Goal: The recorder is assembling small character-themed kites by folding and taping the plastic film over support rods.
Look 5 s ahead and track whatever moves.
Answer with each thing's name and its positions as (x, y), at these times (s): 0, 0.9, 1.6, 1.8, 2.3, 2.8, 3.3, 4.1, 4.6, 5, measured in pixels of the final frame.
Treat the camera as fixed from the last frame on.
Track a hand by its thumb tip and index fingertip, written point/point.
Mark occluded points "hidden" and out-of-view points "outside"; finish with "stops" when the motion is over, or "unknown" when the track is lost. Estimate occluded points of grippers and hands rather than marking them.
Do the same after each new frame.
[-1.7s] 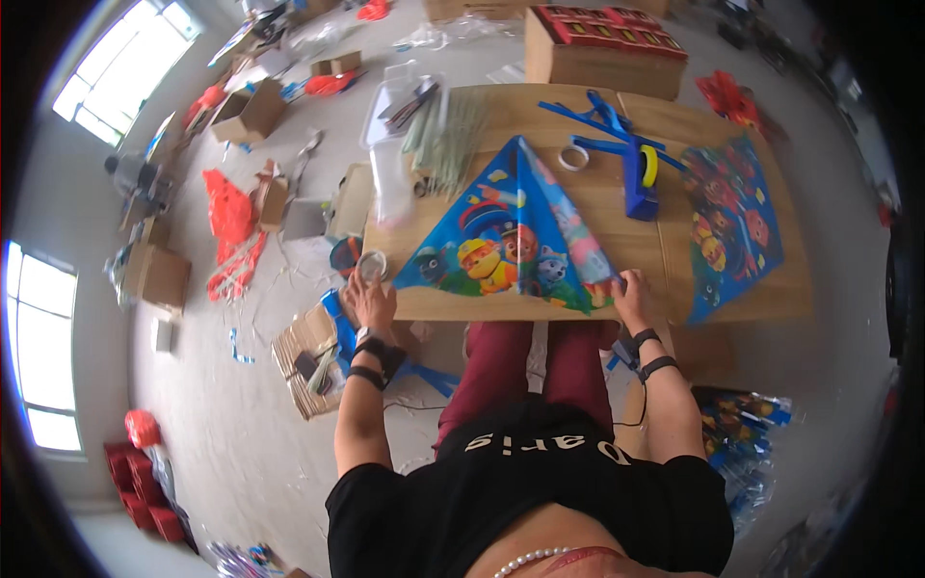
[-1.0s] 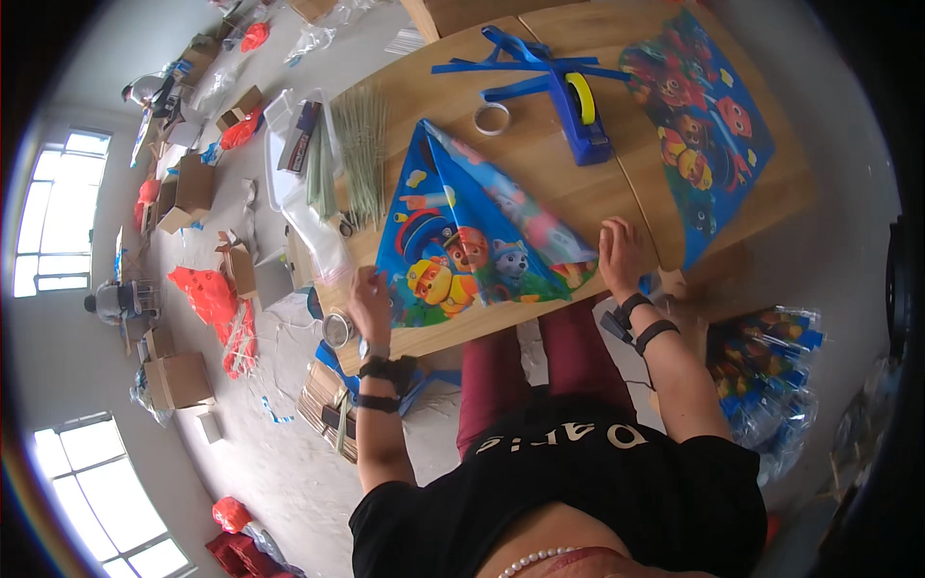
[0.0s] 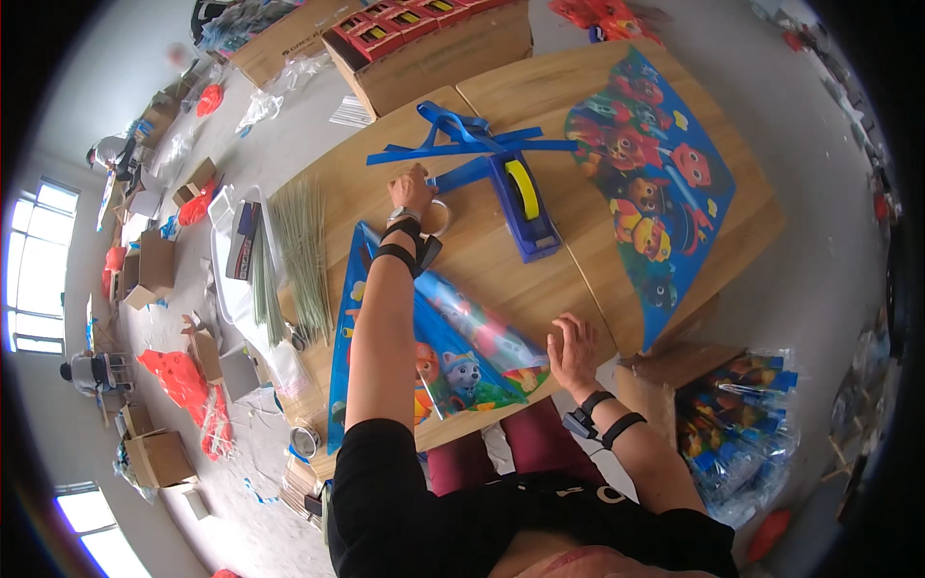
blue plastic ribbon strip: (461, 176) (460, 179) (454, 189) (449, 172) (414, 114) (391, 99) (482, 452) (523, 459) (493, 463) (486, 451)
left hand: (435, 191)/(425, 173) (454, 169)/(450, 175) (444, 186)/(448, 187) (434, 159)/(431, 163) (399, 77)/(397, 83) (382, 143)/(389, 110) (412, 468)/(416, 464) (475, 467)/(494, 447) (476, 488)/(469, 468) (485, 452)/(488, 451)
right hand: (550, 338)/(557, 322) (547, 337)/(556, 320) (547, 338)/(555, 322) (549, 339)/(557, 324) (544, 336)/(552, 320) (543, 332)/(554, 317) (542, 360)/(545, 349) (487, 458)/(467, 445) (493, 436)/(477, 435) (483, 462)/(479, 467)

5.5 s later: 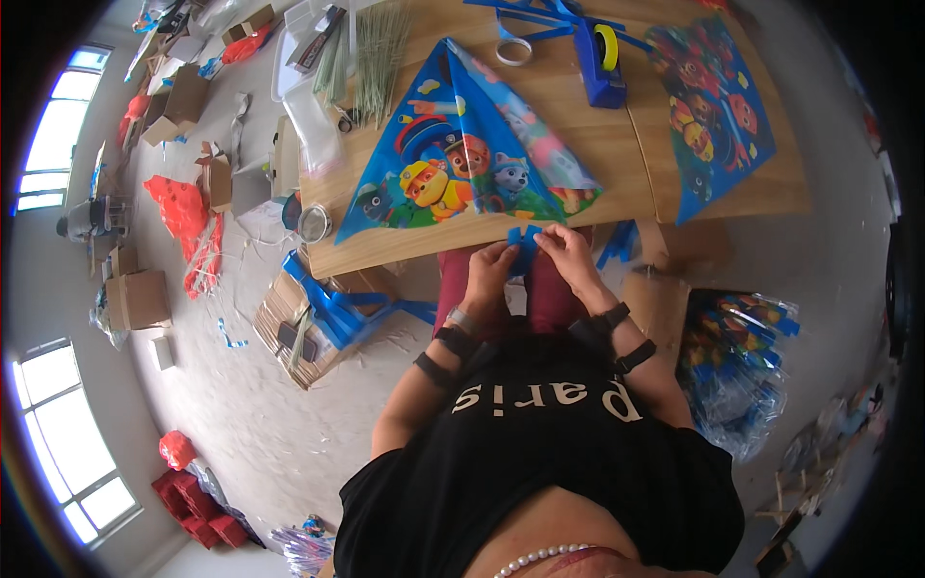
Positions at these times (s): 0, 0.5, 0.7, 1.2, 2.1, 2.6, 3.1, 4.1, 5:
left hand: (518, 248)/(523, 254) (523, 234)/(523, 236) (532, 239)/(527, 244) (525, 232)/(520, 237) (525, 228)/(518, 237) (512, 246)/(524, 224) (512, 258)/(532, 226) stops
right hand: (535, 237)/(538, 240) (543, 230)/(545, 236) (542, 229)/(544, 234) (569, 228)/(570, 226) (550, 239)/(540, 213) (555, 240)/(541, 213) (556, 236)/(544, 212) (614, 80)/(614, 85) (615, 94)/(615, 101)

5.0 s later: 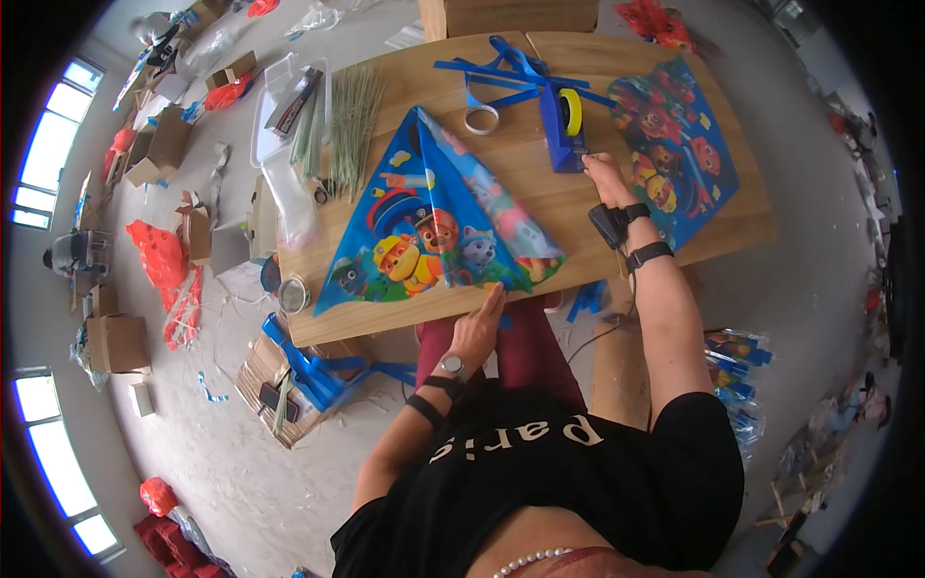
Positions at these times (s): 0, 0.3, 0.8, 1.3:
piece of clear tape: (584, 156) (599, 179) (528, 274) (510, 280)
right hand: (579, 155)/(579, 162) (582, 180)/(581, 187) (537, 273)/(519, 277) (526, 276)/(510, 277)

